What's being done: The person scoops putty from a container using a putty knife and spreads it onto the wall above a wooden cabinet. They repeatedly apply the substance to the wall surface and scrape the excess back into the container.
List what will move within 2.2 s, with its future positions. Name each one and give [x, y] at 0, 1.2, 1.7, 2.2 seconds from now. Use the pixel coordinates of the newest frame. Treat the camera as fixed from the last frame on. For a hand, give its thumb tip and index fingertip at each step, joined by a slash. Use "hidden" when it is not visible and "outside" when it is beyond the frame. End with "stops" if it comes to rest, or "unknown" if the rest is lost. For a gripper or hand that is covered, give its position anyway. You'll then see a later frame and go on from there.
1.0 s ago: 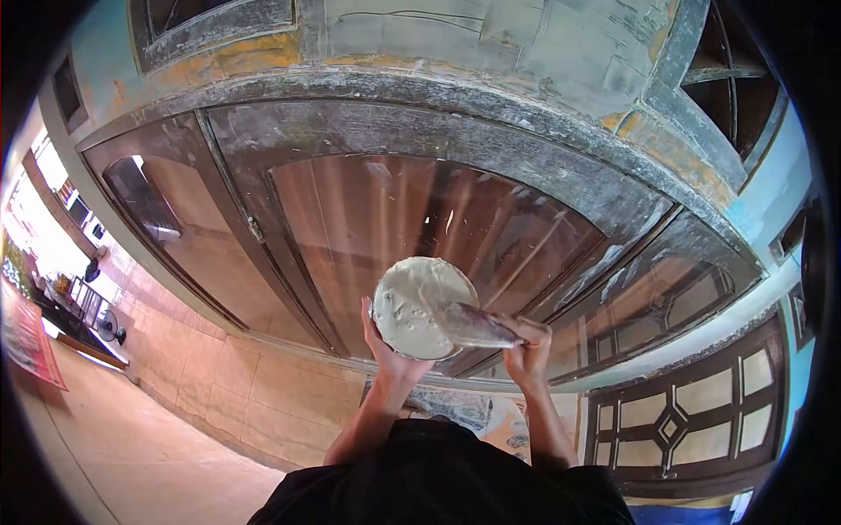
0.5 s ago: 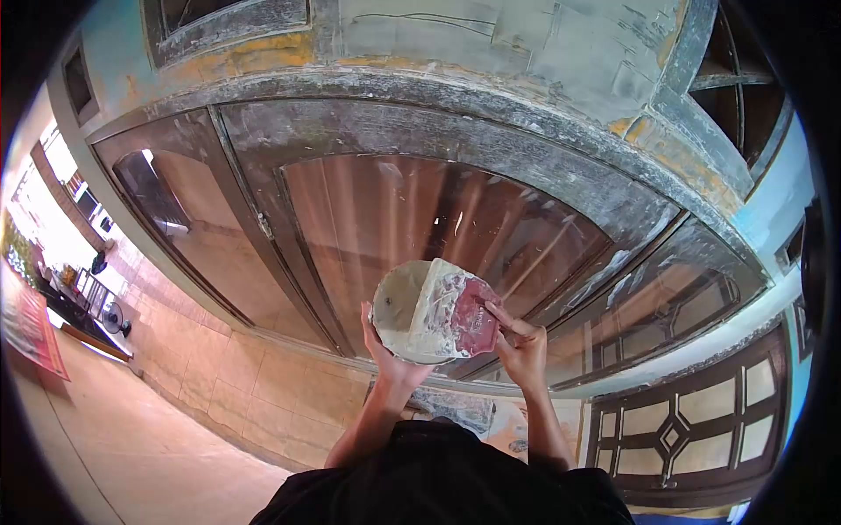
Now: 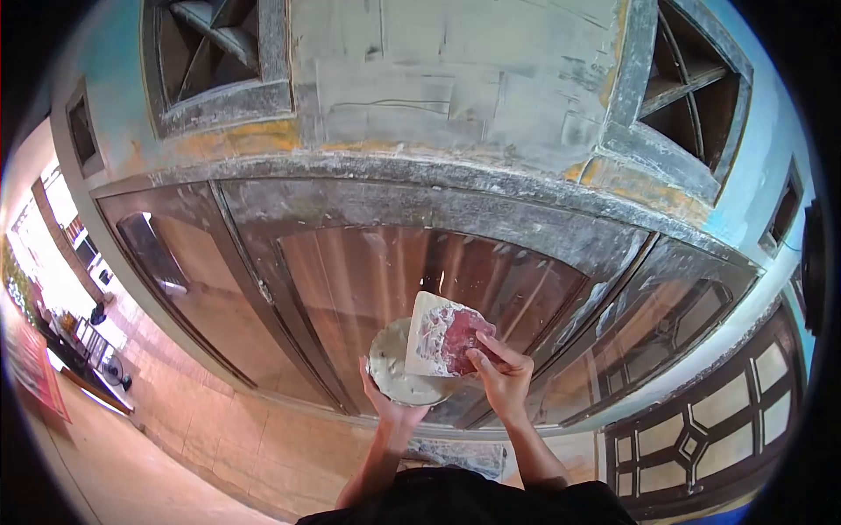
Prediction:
round container of putty: [411, 362] [396, 346] [397, 349] [384, 351]
red putty knife: [448, 337] [430, 242] [333, 97] [400, 102]
left hand: [362, 358]/[402, 333] [339, 346]/[381, 318] [341, 349]/[379, 324] [329, 351]/[369, 325]
right hand: [470, 355]/[477, 333] [460, 259]/[470, 255] [358, 92]/[382, 84] [423, 100]/[452, 102]

